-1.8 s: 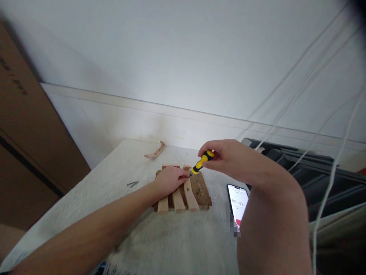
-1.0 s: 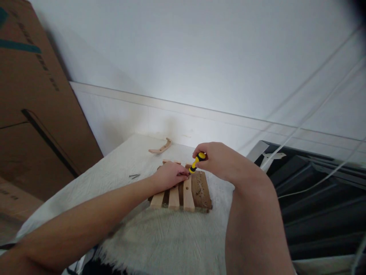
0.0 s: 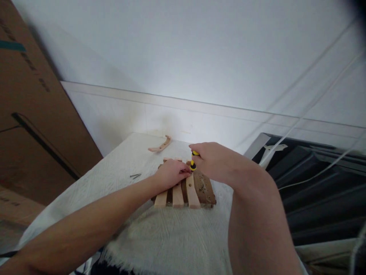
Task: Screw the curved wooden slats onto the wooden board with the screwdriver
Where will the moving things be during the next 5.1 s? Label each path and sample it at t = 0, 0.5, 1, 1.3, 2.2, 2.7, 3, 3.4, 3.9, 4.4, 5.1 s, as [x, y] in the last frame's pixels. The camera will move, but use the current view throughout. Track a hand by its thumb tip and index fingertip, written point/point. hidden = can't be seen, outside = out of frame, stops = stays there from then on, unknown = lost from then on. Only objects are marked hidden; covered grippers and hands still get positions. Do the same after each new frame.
left hand: [190, 174]/[190, 175] [188, 174]/[190, 176] [184, 179]/[190, 175] [185, 178]/[189, 176] [185, 178]/[189, 179] [190, 174]/[190, 177] stops
right hand: [194, 157]/[189, 160] [190, 156]/[183, 152] [196, 157]/[193, 156] [204, 157]/[196, 152] [199, 150]/[193, 146] [196, 155]/[201, 155] [200, 153]/[201, 159] [196, 150]/[206, 154] [200, 155]/[197, 152] [199, 151]/[204, 152] [201, 155]/[199, 158]

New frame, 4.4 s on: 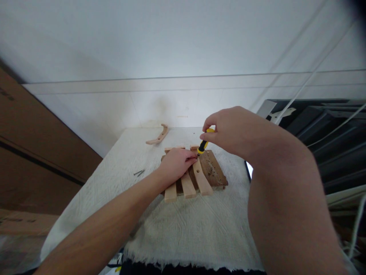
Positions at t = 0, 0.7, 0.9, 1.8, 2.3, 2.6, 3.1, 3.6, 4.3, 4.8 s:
left hand: [196, 159]/[199, 161] [194, 160]/[197, 161] [194, 159]/[197, 162] [190, 149]/[190, 147] [190, 148]/[188, 148] [190, 148]/[188, 148] [190, 145]/[193, 142] [201, 154]/[199, 148] [198, 153]/[195, 154] [199, 153]/[200, 148]
right hand: [202, 135]/[207, 134] [204, 138]/[203, 143] [202, 135]/[208, 139] [194, 136]/[201, 135] [196, 136]/[202, 137] [197, 135]/[202, 136] [196, 136]/[196, 137] [197, 133]/[209, 137] [202, 136]/[199, 138] [202, 138]/[197, 139]

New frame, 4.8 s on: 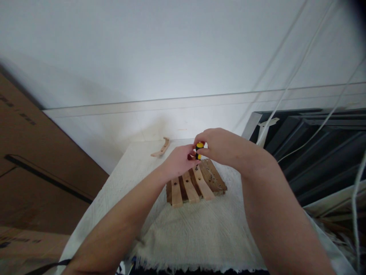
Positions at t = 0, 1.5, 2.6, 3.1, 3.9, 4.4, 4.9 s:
left hand: [199, 162]/[199, 158] [198, 161]/[197, 158] [200, 165]/[199, 161] stops
right hand: [200, 149]/[196, 150] [198, 150]/[200, 149] [196, 147]/[204, 148] [196, 146]/[205, 148] [199, 151]/[198, 150] [196, 151]/[196, 153] [197, 150]/[201, 149]

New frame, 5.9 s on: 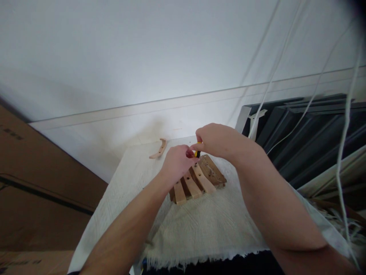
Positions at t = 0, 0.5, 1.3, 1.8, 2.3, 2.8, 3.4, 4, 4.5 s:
right hand: [193, 145]/[200, 143] [199, 146]/[198, 147] [194, 147]/[193, 145] [192, 149]/[191, 146] [193, 150]/[194, 147] [194, 148]/[195, 146] [194, 146]/[199, 144] stops

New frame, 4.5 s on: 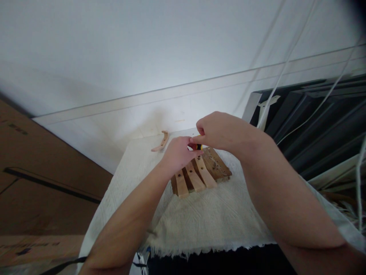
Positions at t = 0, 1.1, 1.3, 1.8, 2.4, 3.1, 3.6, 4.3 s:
yellow and black screwdriver: [201, 146] [201, 145] [200, 143] [202, 146] [200, 141] [208, 140] [216, 137] [212, 146]
curved wooden slat: [204, 170] [204, 170] [204, 170] [204, 170] [204, 170] [203, 162] [201, 161] [204, 170]
left hand: [202, 152]/[199, 149] [203, 153]/[201, 150] [200, 150]/[198, 150] [204, 153]/[198, 150] [201, 181]/[202, 175] [216, 188]/[201, 187] [222, 184]/[204, 182] [207, 196]/[197, 191]
right hand: [194, 138]/[202, 136] [195, 135]/[205, 135] [196, 137]/[204, 136] [198, 141]/[206, 138] [200, 132]/[205, 130] [209, 128]/[214, 131] [224, 120]/[223, 126] [225, 141]/[221, 141]

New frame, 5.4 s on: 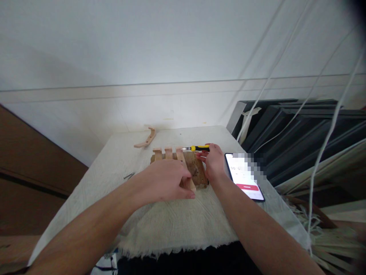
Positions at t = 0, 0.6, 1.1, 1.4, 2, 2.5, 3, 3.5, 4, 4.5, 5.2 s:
yellow and black screwdriver: [198, 149] [197, 149] [213, 146] [207, 151] [197, 160] [203, 152] [204, 147] [201, 147] [196, 151] [192, 154] [192, 155]
curved wooden slat: [184, 167] [182, 166] [182, 175] stops
left hand: [194, 195]/[184, 188] [191, 195]/[180, 191] [185, 162]/[173, 172] [171, 165]/[169, 171] [180, 157]/[180, 160] [188, 150]/[192, 151] [184, 166]/[184, 168] [183, 171]/[184, 174] [183, 172]/[183, 175] stops
right hand: [210, 146]/[206, 144] [211, 143]/[205, 144] [226, 133]/[223, 136] [198, 163]/[194, 164] [193, 161]/[190, 163] [193, 151]/[193, 148] [201, 151]/[196, 139] [197, 147]/[199, 133] [194, 151]/[195, 136] [188, 155]/[188, 138] [187, 156]/[186, 139]

